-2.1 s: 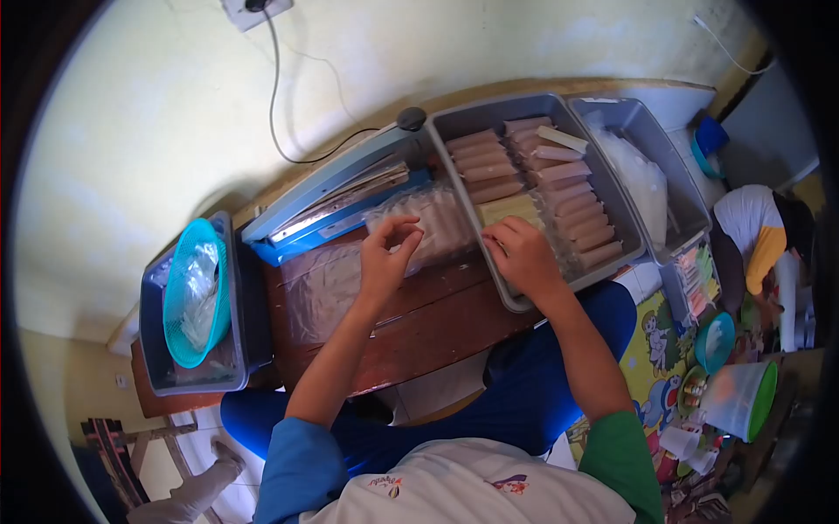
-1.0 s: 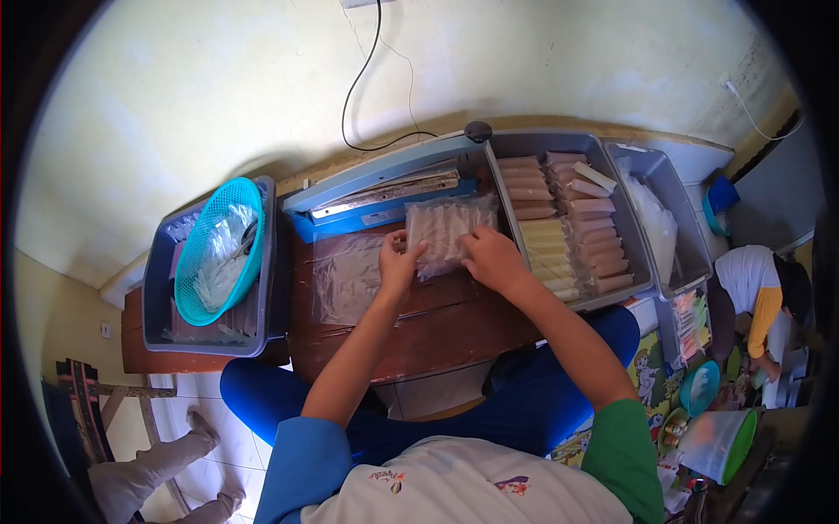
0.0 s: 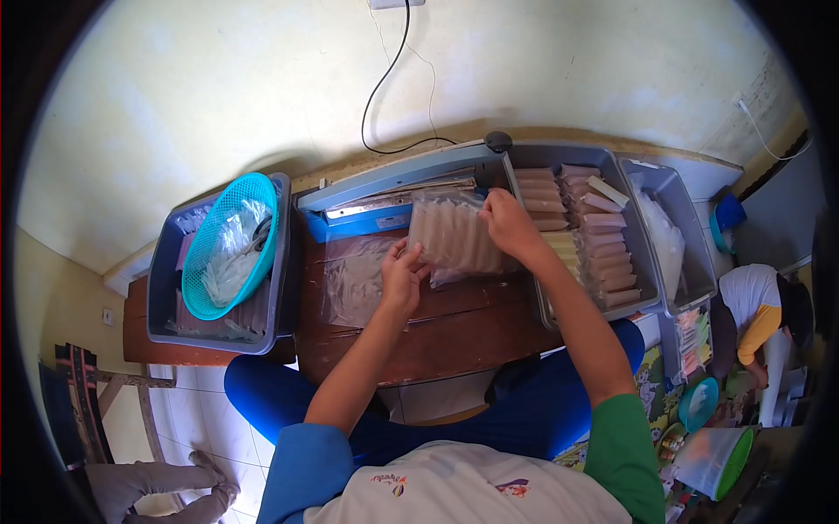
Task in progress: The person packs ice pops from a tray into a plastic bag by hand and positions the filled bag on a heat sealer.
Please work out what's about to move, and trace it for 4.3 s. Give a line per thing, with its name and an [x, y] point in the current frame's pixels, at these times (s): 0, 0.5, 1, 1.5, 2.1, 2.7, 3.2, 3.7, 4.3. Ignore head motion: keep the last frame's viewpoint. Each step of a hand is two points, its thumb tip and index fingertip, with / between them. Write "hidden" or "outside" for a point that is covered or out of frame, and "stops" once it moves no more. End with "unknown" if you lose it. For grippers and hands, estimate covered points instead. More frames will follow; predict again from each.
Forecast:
clear bag filled with brown ice pops: [456, 233] [507, 248] [566, 256] [564, 270] [561, 268] [561, 274] stops
left hand: [418, 244]/[411, 239] [454, 235]/[463, 223] [545, 226]/[541, 212] [548, 241]/[555, 222] [549, 236]/[538, 226] [554, 241]/[541, 234] [555, 241]/[551, 231] [526, 245]/[527, 225] [433, 260]/[421, 242]
right hand: [484, 204]/[489, 200] [562, 223]/[563, 228] [616, 247]/[614, 249] [591, 279]/[591, 263] [586, 275]/[587, 260] [584, 287]/[589, 271] [581, 283]/[575, 274] [578, 262]/[581, 258] [475, 280]/[487, 262]

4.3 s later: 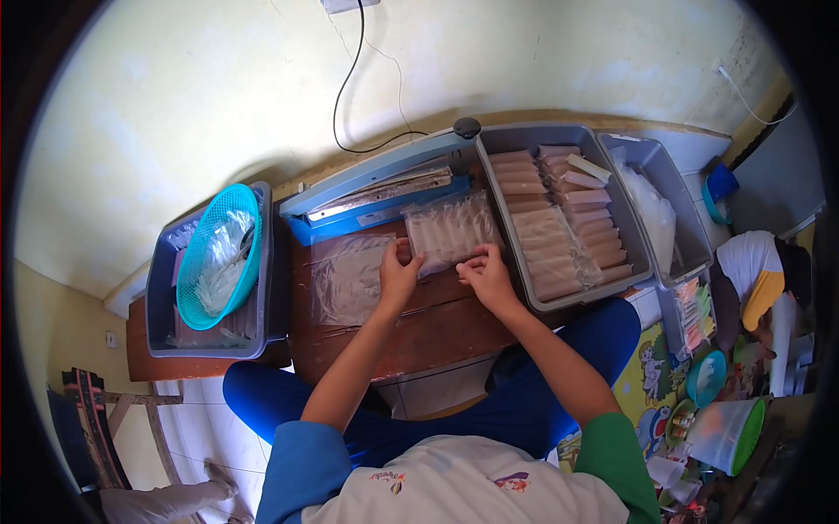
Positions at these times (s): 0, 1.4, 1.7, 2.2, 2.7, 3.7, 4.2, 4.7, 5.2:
clear plastic bag: [351, 279] [351, 279] [351, 279] [351, 279] [360, 281] [349, 269] [360, 299] [356, 264] [365, 257]
left hand: [416, 253]/[402, 236] [430, 231]/[424, 207] [435, 221]/[434, 205] [418, 223]/[415, 206] [347, 299]/[341, 283] [353, 293]/[353, 289] [345, 294]/[336, 275] [318, 290]/[321, 282] [342, 304]/[347, 296]
right hand: [457, 268]/[468, 250] [460, 257]/[462, 227] [437, 217]/[444, 197] [438, 218]/[449, 202] [388, 294]/[381, 285] [374, 277]/[372, 274] [352, 292]/[343, 283] [385, 257]/[383, 252] [410, 279]/[407, 273]

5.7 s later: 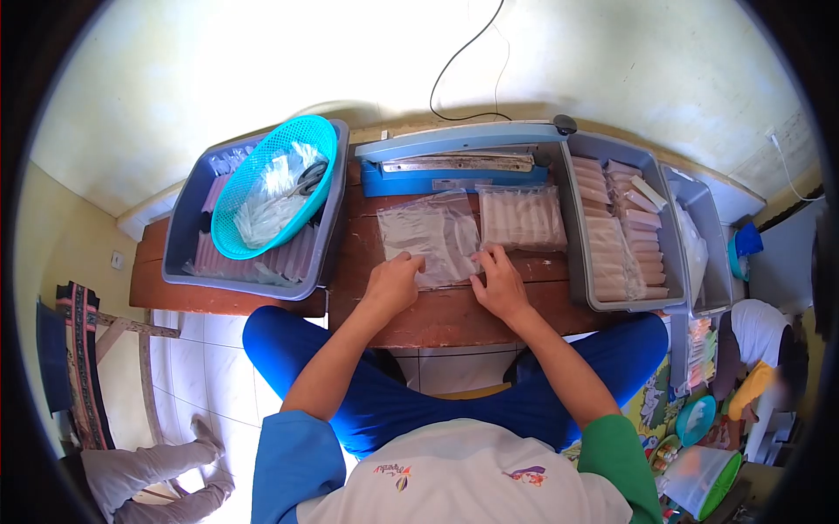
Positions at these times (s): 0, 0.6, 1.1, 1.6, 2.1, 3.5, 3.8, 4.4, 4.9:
pale brown ice pop: hidden hidden hidden [591, 188] [593, 189] [478, 258] [468, 269] [432, 286] [418, 259]
left hand: [408, 282]/[417, 270] [503, 248]/[498, 237] [583, 202]/[583, 191] [578, 187]/[582, 177] [578, 188]/[579, 183] [424, 289]/[424, 278] [421, 276]/[418, 274] [419, 261]/[413, 258] [419, 263]/[413, 258]
right hand: [477, 276]/[478, 259] [540, 248]/[541, 235] [606, 203]/[605, 196] [606, 197]/[602, 183] [608, 193]/[605, 186] [492, 279]/[489, 276] [482, 290]/[478, 285] [439, 303]/[432, 294] [418, 280]/[415, 268]

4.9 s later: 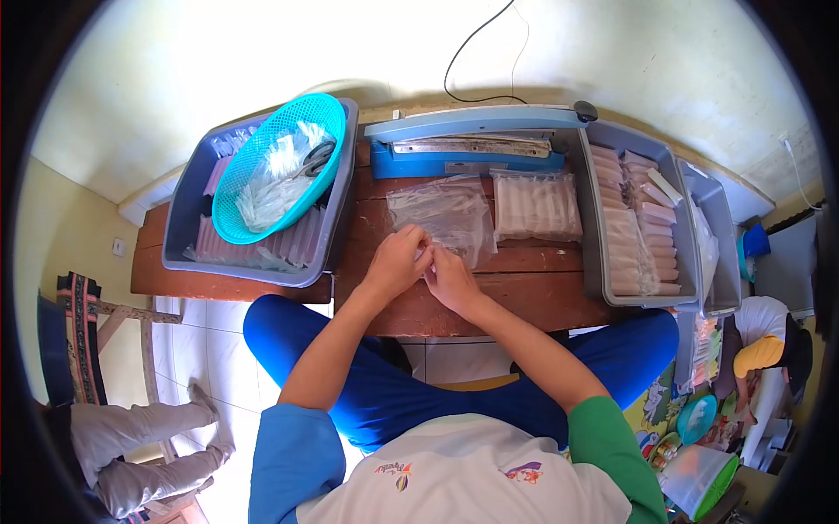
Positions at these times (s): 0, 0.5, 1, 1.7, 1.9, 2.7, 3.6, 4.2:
pale brown ice pop: [429, 245] [428, 233] [410, 222] [403, 217] stops
pale brown ice pop: hidden hidden hidden hidden hidden hidden [615, 176] [636, 169]
left hand: [431, 249]/[424, 244] [430, 248]/[423, 245] [431, 250]/[426, 246] [430, 259]/[425, 254] [460, 264]/[455, 259] [616, 214]/[614, 211] [601, 173]/[598, 172] [622, 184]/[619, 172]
right hand: [429, 266]/[425, 254] [411, 251]/[414, 249] [418, 248]/[423, 247] [432, 275]/[432, 266] [461, 284]/[460, 272] [616, 219]/[615, 218] [616, 183]/[621, 173] [637, 173]/[643, 164]

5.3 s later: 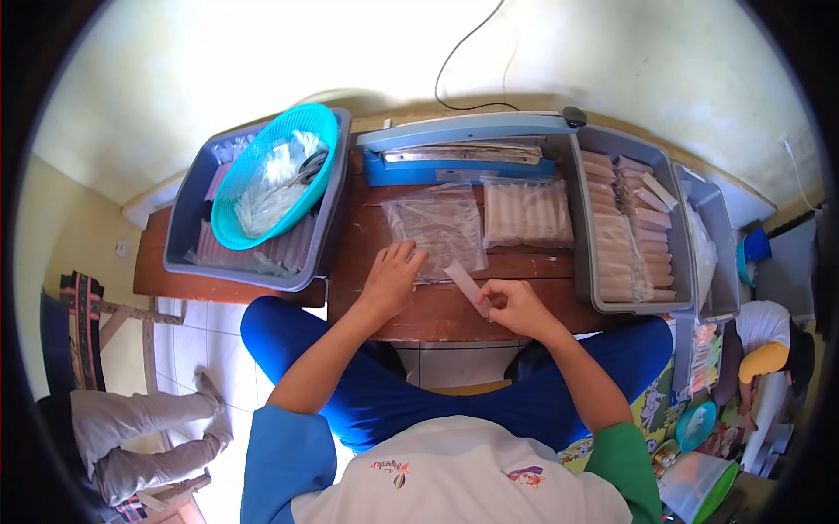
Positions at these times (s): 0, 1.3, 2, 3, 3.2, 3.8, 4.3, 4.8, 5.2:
pale brown ice pop: [468, 288] [420, 242] [408, 227] stops
pale brown ice pop: hidden hidden hidden hidden hidden [607, 196] [609, 195] [610, 195] [617, 182]
left hand: [417, 285]/[425, 257] [418, 260]/[410, 256] [415, 262]/[410, 258] [497, 260]/[487, 254] [563, 238]/[557, 228] [593, 203]/[594, 201] [593, 198]/[591, 197] [591, 200]/[588, 199] [613, 200]/[601, 187]
right hand: [488, 311]/[481, 300] [416, 254]/[418, 233] [417, 250]/[413, 218] [546, 259]/[546, 255] [603, 218]/[601, 217] [613, 202]/[613, 198] [619, 202]/[618, 192] [619, 203]/[619, 196] [622, 179]/[626, 173]

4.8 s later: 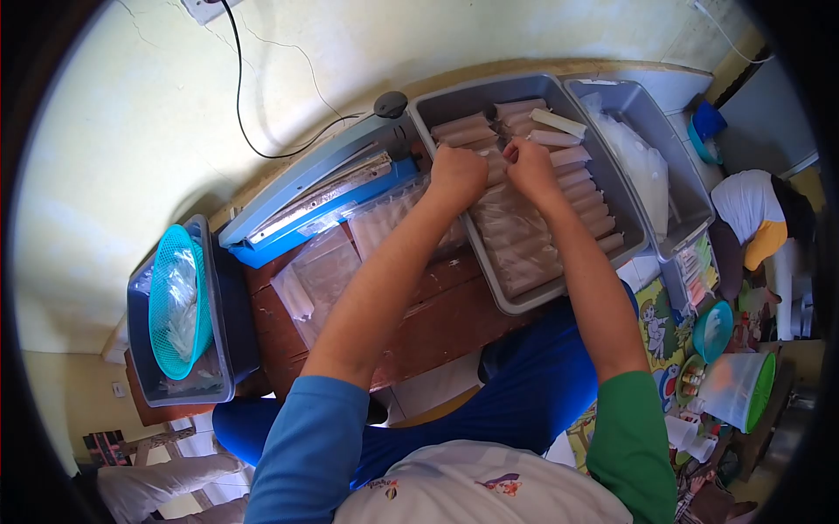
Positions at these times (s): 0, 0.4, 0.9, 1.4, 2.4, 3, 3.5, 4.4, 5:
clear plastic bag: [319, 280] [319, 280] [319, 280] [326, 284] [327, 285] [325, 285] [334, 280] [336, 279] [321, 288]
pale brown ice pop: [493, 160] [490, 145] [382, 238] [326, 355] [301, 347] [302, 328] [299, 306] [294, 298] [284, 303]
left hand: [471, 178]/[469, 177] [494, 167]/[475, 157] [410, 233]/[408, 212] [333, 346]/[323, 316] [315, 329]/[310, 327] [312, 331]/[308, 329] [312, 331]/[308, 328] [316, 330]/[312, 327] [325, 334]/[322, 330]
right hand: [509, 163]/[506, 154] [491, 139]/[496, 128] [429, 246]/[420, 219] [392, 351]/[383, 341] [340, 340]/[326, 328] [328, 322]/[314, 308] [327, 310]/[316, 279] [334, 307]/[308, 272] [357, 341]/[352, 332]

